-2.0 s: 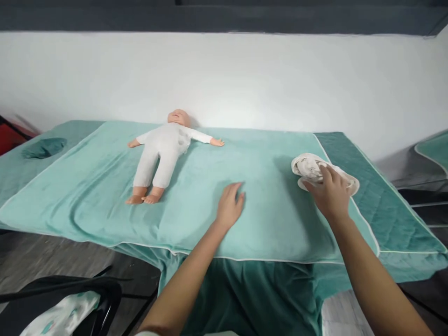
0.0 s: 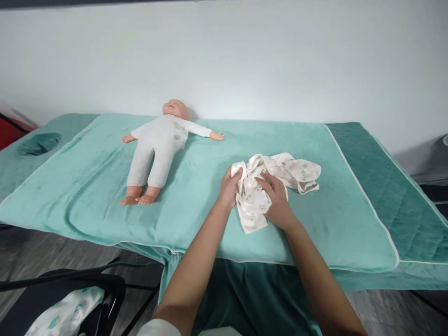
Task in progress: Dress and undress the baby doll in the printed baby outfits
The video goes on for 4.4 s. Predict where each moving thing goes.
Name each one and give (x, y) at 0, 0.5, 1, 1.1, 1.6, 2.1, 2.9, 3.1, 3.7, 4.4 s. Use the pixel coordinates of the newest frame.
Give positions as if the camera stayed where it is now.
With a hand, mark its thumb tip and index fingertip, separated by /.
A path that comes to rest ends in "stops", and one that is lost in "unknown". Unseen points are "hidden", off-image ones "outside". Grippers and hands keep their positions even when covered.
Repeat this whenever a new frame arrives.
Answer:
printed baby shirt: (266, 182) (258, 185) (262, 184) (262, 184) (263, 186) (263, 185) (262, 187) (253, 192) (247, 157) (249, 180)
printed baby pants: hidden (307, 184) (336, 187) (340, 187) (350, 192) (340, 181) (340, 191) stops
left hand: (244, 169)/(242, 167) (232, 164)/(234, 163) (230, 162)/(239, 161) (230, 162)/(239, 161) (231, 164)/(240, 162) (233, 166)/(239, 161) (245, 167)/(240, 162) (244, 160)/(246, 155) (204, 134)/(214, 128) (208, 148)/(207, 141)
right hand: (257, 200)/(258, 182) (304, 187)/(297, 179) unknown

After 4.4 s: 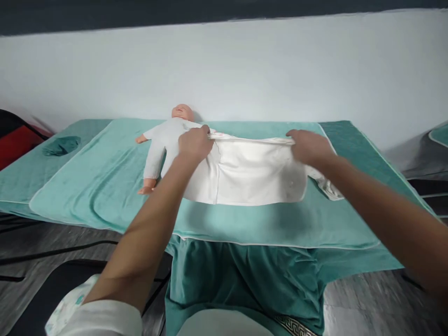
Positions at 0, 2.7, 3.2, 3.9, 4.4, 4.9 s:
printed baby shirt: (249, 171) (242, 178) (245, 175) (245, 166) stops
left hand: (213, 144)/(212, 138) (226, 168)/(230, 163) (233, 158)/(232, 149) (236, 150)/(232, 143) (237, 164)/(231, 156) (230, 190)/(231, 190)

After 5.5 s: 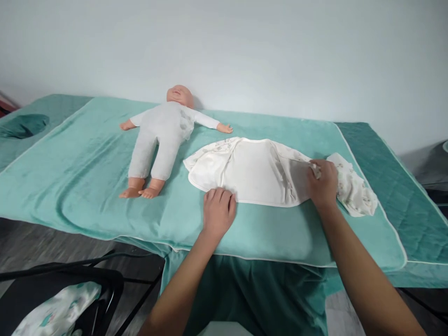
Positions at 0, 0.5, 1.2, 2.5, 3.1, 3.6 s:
printed baby shirt: (253, 172) (254, 172) (256, 173) (265, 171) stops
left hand: (233, 197)/(231, 200) (233, 196)/(231, 199) (229, 195)/(231, 190) (189, 168)/(183, 158) (182, 168)/(189, 159) (202, 166)/(204, 163)
right hand: (306, 171)/(307, 169) (321, 167)/(326, 164) (302, 170)/(302, 161) (250, 151)/(241, 151) (243, 153)/(238, 151) (233, 152)/(234, 134)

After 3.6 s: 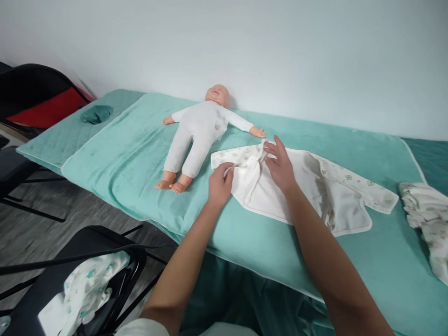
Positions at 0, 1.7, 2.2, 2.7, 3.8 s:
baby doll: (202, 125) (220, 128) (296, 173) (300, 174) (305, 172)
printed baby shirt: (305, 188) (261, 178) (261, 178) (261, 178) (258, 180)
left hand: (231, 170)/(233, 166) (203, 127)/(212, 135) (288, 181)/(286, 174) unknown
right hand: (265, 159)/(269, 139) (229, 99)/(247, 97) unknown

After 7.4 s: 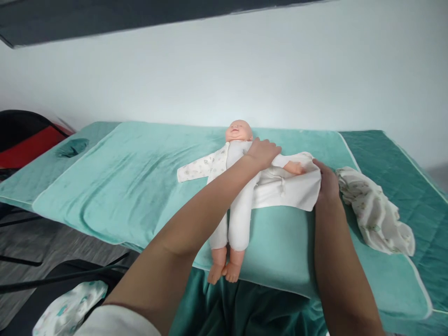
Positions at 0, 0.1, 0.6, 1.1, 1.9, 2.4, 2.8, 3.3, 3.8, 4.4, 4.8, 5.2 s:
baby doll: (237, 166) (236, 166) (241, 177) (243, 180) (243, 180) (243, 180) (243, 180) (239, 176) (236, 160) (215, 173) stops
printed baby shirt: (280, 189) (283, 189) (267, 182) (251, 180) (240, 176) (238, 175) (238, 175) (239, 170) (243, 158) (244, 158) stops
left hand: (267, 156)/(275, 156) (266, 157)/(273, 158) (275, 161)/(279, 159) (246, 149)/(242, 152) (229, 155)/(227, 151) (210, 178)/(212, 180) (208, 177)/(212, 180) (220, 165)/(226, 164) (201, 150)/(210, 147) (194, 163)/(184, 155) (222, 191)/(221, 175) (219, 186)/(221, 177)
right hand: (312, 159)/(300, 163) (318, 157)/(301, 160) (284, 184)/(278, 160) (270, 189)/(264, 174) (260, 210)/(260, 209) (262, 205)/(259, 195) (277, 202)/(274, 195) (259, 164)/(254, 165) (276, 147)/(269, 148) (314, 182)/(326, 176) (266, 193)/(276, 182) (274, 193)/(279, 180)

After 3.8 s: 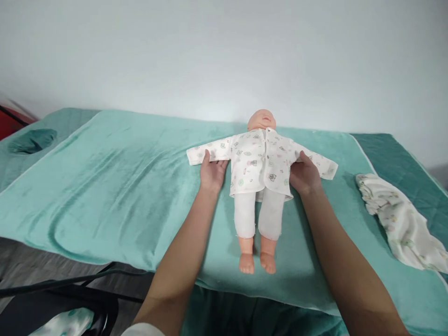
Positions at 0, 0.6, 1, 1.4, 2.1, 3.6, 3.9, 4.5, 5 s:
baby doll: (260, 166) (273, 199) (273, 199) (273, 199) (273, 199) (273, 199) (273, 199) hidden hidden
printed baby shirt: (261, 161) (263, 162) (263, 162) (266, 165) (287, 168) (325, 253) (325, 253) hidden hidden
printed baby pants: (400, 221) (400, 221) (400, 221) (400, 221) (400, 221) (354, 236) (252, 303) hidden hidden
left hand: (210, 150)/(220, 146) (205, 167)/(192, 157) (238, 200)/(236, 181) (233, 194)/(235, 183) (228, 171)/(227, 171) (261, 255)/(261, 234) outside/(264, 259) unknown
right hand: (299, 151)/(289, 151) (341, 191)/(353, 184) (288, 203)/(298, 189) (296, 202)/(300, 187) (303, 179)/(302, 181) (360, 241)/(347, 213) outside unknown

